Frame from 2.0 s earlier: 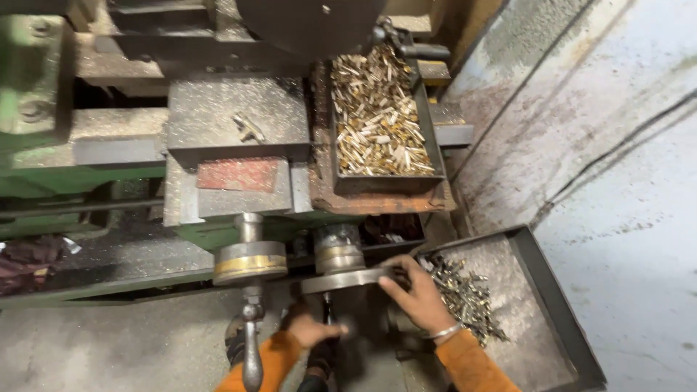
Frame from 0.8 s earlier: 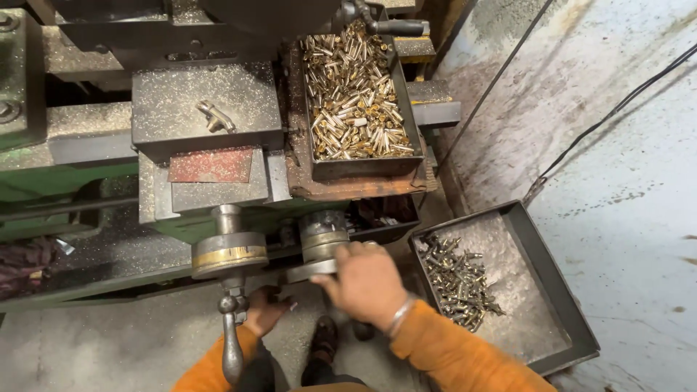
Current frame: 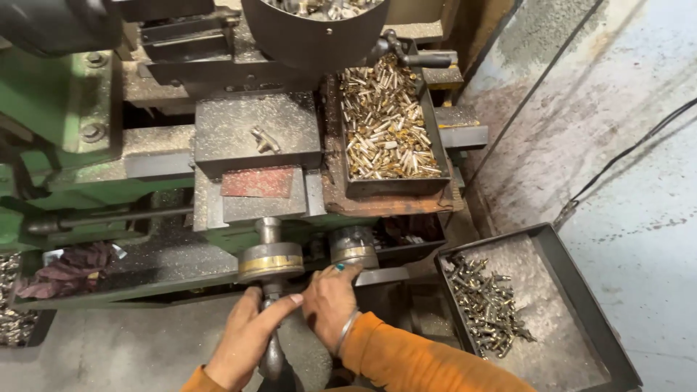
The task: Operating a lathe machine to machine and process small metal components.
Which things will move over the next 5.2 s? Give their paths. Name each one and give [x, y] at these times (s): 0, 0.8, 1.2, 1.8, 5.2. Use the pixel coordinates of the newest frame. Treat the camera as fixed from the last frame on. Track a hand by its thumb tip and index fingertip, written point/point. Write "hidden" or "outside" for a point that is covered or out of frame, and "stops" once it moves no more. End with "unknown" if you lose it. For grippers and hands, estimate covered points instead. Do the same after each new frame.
steel carriage handwheel: [370, 277] [342, 288] [344, 279] stops
cross-slide crank with brass dial: [271, 281] [270, 287] [291, 276] [287, 283] [271, 274]
left hand: [291, 299]/[286, 296] [304, 320]/[260, 306] [306, 307]/[225, 231] [279, 316]/[254, 231] [165, 266]/[189, 259]
right hand: [312, 300]/[324, 282] [375, 303]/[405, 264] [320, 332]/[317, 330] [322, 329]/[325, 323] [254, 152]/[259, 137]

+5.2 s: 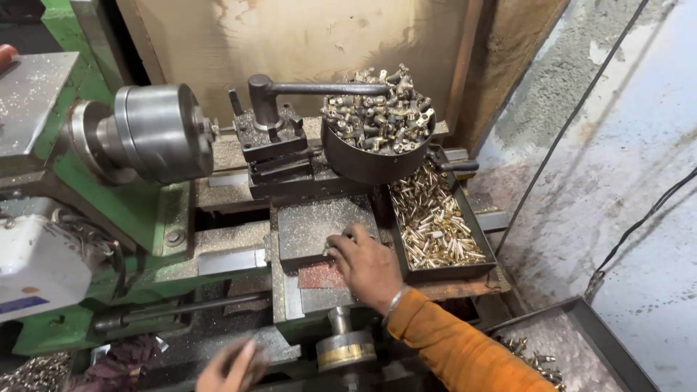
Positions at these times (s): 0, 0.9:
left hand: [244, 361]/[258, 353] [360, 319]/[360, 291]
right hand: [331, 256]/[332, 243] [383, 299]/[377, 286]

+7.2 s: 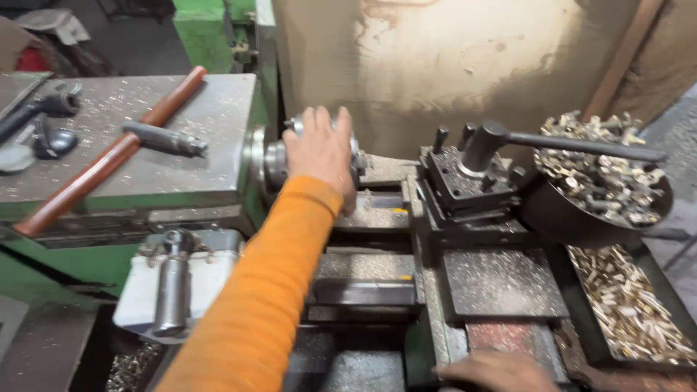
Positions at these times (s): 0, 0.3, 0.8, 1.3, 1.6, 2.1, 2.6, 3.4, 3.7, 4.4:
chuck key with red-brown handle: [129, 142] [129, 142] [146, 162] [312, 109] [310, 112] [288, 128] [270, 124] [297, 137] [299, 137] [280, 133]
round steel lathe chuck: [325, 158] [321, 158] [317, 153] [328, 174] stops
small T-shaped metal fitting: [366, 163] [366, 163] [366, 163] [366, 163] [366, 163] [366, 163] [405, 269] [522, 310] stops
small T-shaped metal fitting: hidden hidden hidden hidden hidden hidden hidden [622, 132] outside [345, 177]
left hand: [344, 210]/[339, 110] [335, 176]/[341, 127] [357, 187]/[337, 135] [315, 164]/[291, 92] [328, 138]/[273, 129] [516, 272]/[500, 247] [361, 143]/[303, 114] [352, 104]/[285, 31] [357, 102]/[288, 30] [348, 104]/[282, 28]
right hand: [440, 386]/[429, 364] [217, 263]/[216, 240] [159, 173]/[157, 133] [311, 132]/[339, 113] [332, 120]/[344, 108] [362, 185]/[372, 184] [398, 267]/[405, 261] [634, 142]/[649, 137] outside [369, 168]/[370, 170]

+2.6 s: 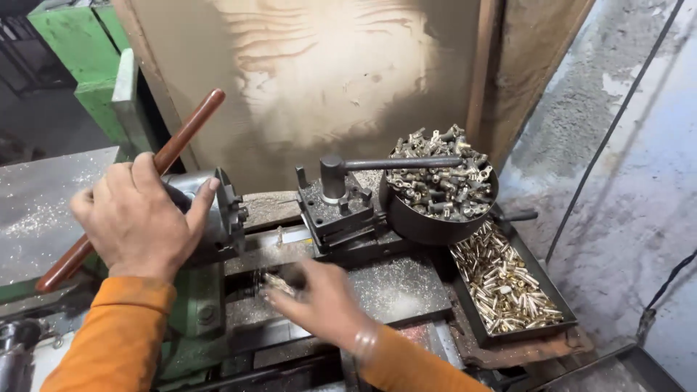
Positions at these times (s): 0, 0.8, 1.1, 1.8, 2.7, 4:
chuck key with red-brown handle: [147, 180] [187, 185] [190, 185] [169, 186] [155, 188] [26, 176]
small T-shaped metal fitting: [279, 285] [396, 296] stops
small T-shaped metal fitting: hidden [463, 130] [521, 149] [250, 212] [243, 214] [256, 193]
left hand: [209, 184]/[146, 169] [207, 150]/[128, 100] [214, 147]/[133, 98] [206, 150]/[125, 97] [165, 234]/[127, 158] [45, 180]/[26, 181]
right hand: [283, 285]/[292, 278] [459, 137]/[471, 131] [505, 152]/[510, 130] [259, 201]/[261, 202] [250, 208]/[249, 206] outside/[450, 372]

